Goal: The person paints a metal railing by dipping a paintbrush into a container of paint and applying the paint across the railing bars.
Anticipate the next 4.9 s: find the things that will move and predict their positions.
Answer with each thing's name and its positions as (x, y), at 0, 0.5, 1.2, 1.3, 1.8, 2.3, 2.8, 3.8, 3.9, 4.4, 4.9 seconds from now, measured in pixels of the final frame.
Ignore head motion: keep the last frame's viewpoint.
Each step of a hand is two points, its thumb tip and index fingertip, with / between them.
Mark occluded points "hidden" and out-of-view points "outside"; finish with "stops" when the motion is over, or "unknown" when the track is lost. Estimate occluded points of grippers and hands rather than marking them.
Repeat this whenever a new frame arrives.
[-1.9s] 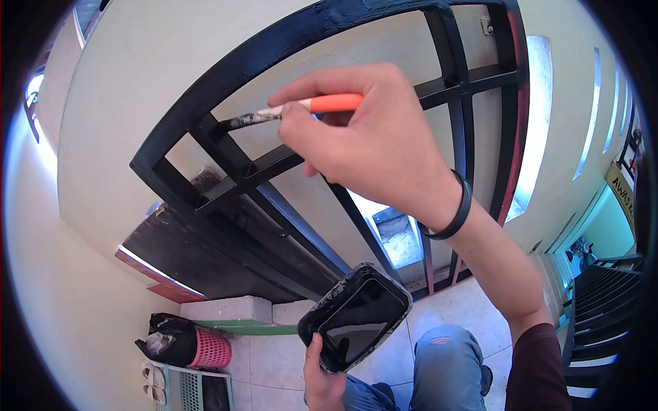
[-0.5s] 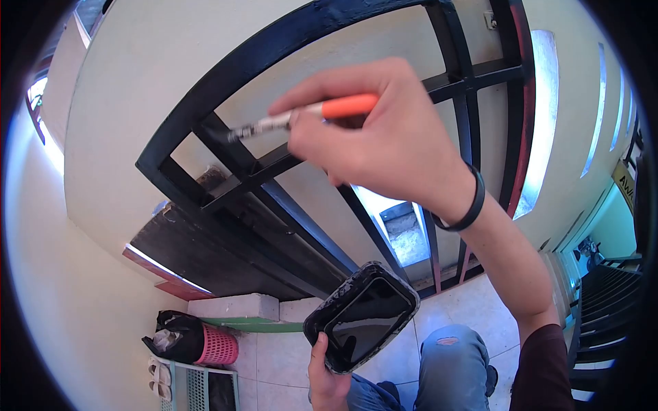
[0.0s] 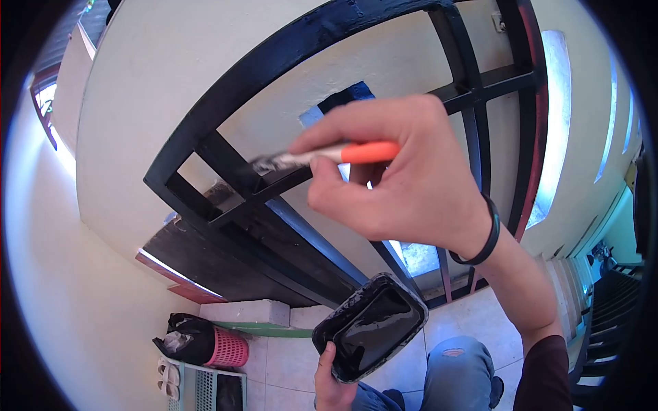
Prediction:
orange-handled paintbrush: (321, 157) (292, 132) (293, 135) (279, 115) (280, 112) (293, 129) (295, 156) (279, 151) (290, 148) (293, 138) (311, 158)
right hand: (320, 166)/(306, 152) (303, 136)/(300, 132) (294, 141)/(286, 132) (286, 130)/(280, 123) (286, 129)/(285, 119) (297, 142)/(289, 130) (298, 156)/(290, 144) (286, 156)/(269, 142) (294, 155)/(276, 141) (309, 146)/(289, 134) (311, 160)/(300, 151)

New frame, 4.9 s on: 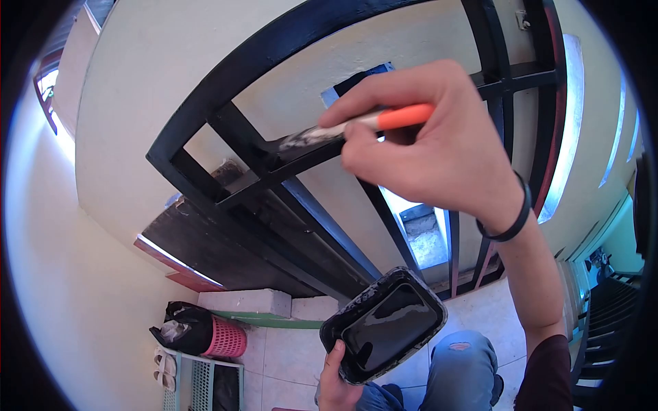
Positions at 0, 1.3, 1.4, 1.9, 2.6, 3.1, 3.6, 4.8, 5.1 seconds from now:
orange-handled paintbrush: (350, 128) (359, 61) (357, 86) (379, 43) (618, 271) (619, 293) (433, 391) (445, 353) (535, 332)
black rectangular paint container: (383, 325) (384, 341) (388, 341) (392, 343) (415, 344) (448, 319) (469, 316) (457, 316) (464, 316)
left hand: (336, 343)/(351, 324) (336, 359)/(350, 338) (340, 361)/(353, 339) (347, 358)/(359, 342) (378, 350)/(385, 335) (407, 321)/(418, 296) (436, 316)/(442, 294) (425, 315)/(434, 299) (431, 314)/(440, 300)
right hand: (351, 130)/(335, 122) (383, 74)/(396, 89) (381, 84)/(390, 94) (402, 43)/(377, 41) unknown

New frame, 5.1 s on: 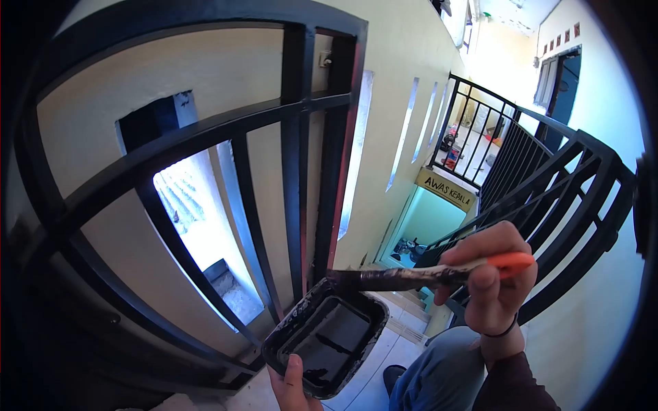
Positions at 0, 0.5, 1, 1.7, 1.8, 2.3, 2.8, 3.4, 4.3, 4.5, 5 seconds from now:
orange-handled paintbrush: (432, 275) (462, 257) (435, 233) (368, 295) (358, 298) (363, 285) (381, 275) (379, 277) (338, 325) (336, 344) (328, 349)
black rectangular paint container: (326, 337) (354, 314) (363, 303) (326, 342) (320, 343) (320, 339) (329, 329) (328, 327) (306, 363) stops
left hand: (294, 354)/(289, 338) (318, 333)/(318, 317) (328, 325)/(327, 309) (294, 358)/(290, 341) (289, 360)/(284, 343) (293, 356)/(281, 339) (297, 345)/(294, 330) (297, 346)/(291, 331) (282, 372)/(279, 359) (290, 379)/(288, 369) (291, 375)/(288, 375)
right hand: (468, 280)/(450, 256) (499, 244)/(473, 247) (436, 213)/(428, 228) (352, 287)/(359, 284) (343, 290)/(350, 287) (355, 272)/(358, 278) (384, 253)/(381, 265) (391, 248)/(383, 263) (353, 295)/(344, 309) (347, 326)/(339, 333) (339, 336)/(334, 341)

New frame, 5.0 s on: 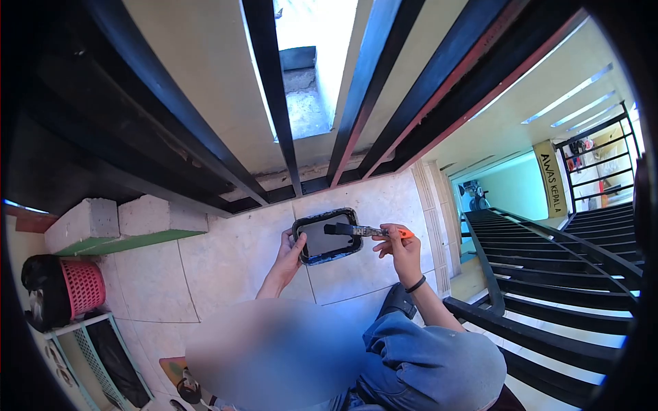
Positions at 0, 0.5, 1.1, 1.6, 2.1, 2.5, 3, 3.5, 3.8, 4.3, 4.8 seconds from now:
orange-handled paintbrush: (368, 231) (370, 240) (365, 244) (366, 249) (380, 237) (368, 213) (371, 209) (390, 198) (384, 189) (394, 187) (378, 206)
left hand: (303, 234)/(300, 230) (308, 235)/(302, 232) (279, 289)/(274, 285) (283, 305)/(270, 295) stops
right hand: (392, 226)/(381, 226) (378, 240)/(373, 233) (371, 254)/(370, 243) (367, 256)/(366, 245) (388, 235)/(378, 231) (372, 223)/(371, 211) (374, 222)/(376, 207) (390, 220)/(395, 202) (383, 212)/(387, 190) (393, 214)/(400, 191) (383, 216)/(383, 201)

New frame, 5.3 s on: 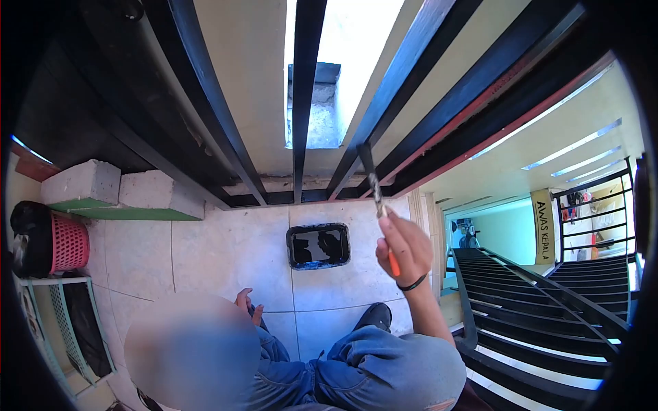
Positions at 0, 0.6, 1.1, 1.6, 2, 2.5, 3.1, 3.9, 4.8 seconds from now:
orange-handled paintbrush: (380, 208) (380, 211) (409, 198) (459, 182) (365, 217) (426, 169) (333, 223) (345, 220) (355, 225)
right hand: (377, 235)/(383, 219) (372, 240)/(383, 219) (390, 238)/(406, 214) (417, 226)/(445, 194) (362, 243)/(361, 217) (413, 210)/(420, 172) (333, 240)/(330, 226) (344, 235)/(345, 222) (349, 236)/(354, 223)

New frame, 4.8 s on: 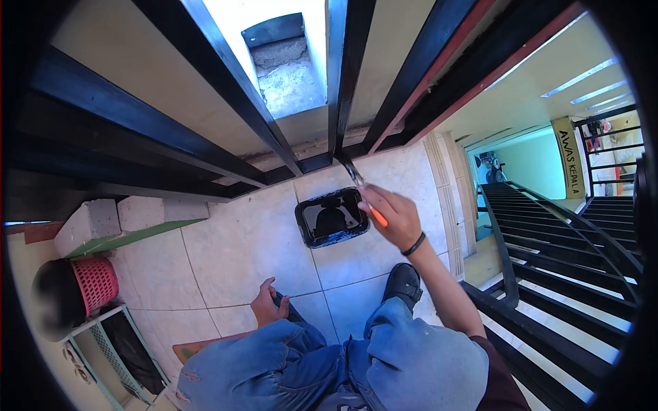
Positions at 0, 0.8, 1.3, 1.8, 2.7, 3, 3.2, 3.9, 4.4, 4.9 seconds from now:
orange-handled paintbrush: (363, 191) (360, 199) (352, 199) (386, 192) (311, 181) (301, 181) (286, 187) (269, 156) (277, 158) (291, 180)
left hand: (289, 293)/(271, 279) (290, 294)/(270, 279) (289, 296)/(269, 280) (288, 297)/(268, 279) (287, 302)/(267, 282) (288, 305)/(268, 282) stops
right hand: (359, 205)/(361, 189) (356, 215)/(358, 197) (347, 215)/(346, 198) (367, 220)/(370, 198) (310, 190)/(307, 182) (299, 184)/(300, 176) (286, 187)/(287, 179) (262, 160)/(270, 152) (273, 160)/(279, 150) (297, 188)/(289, 175)

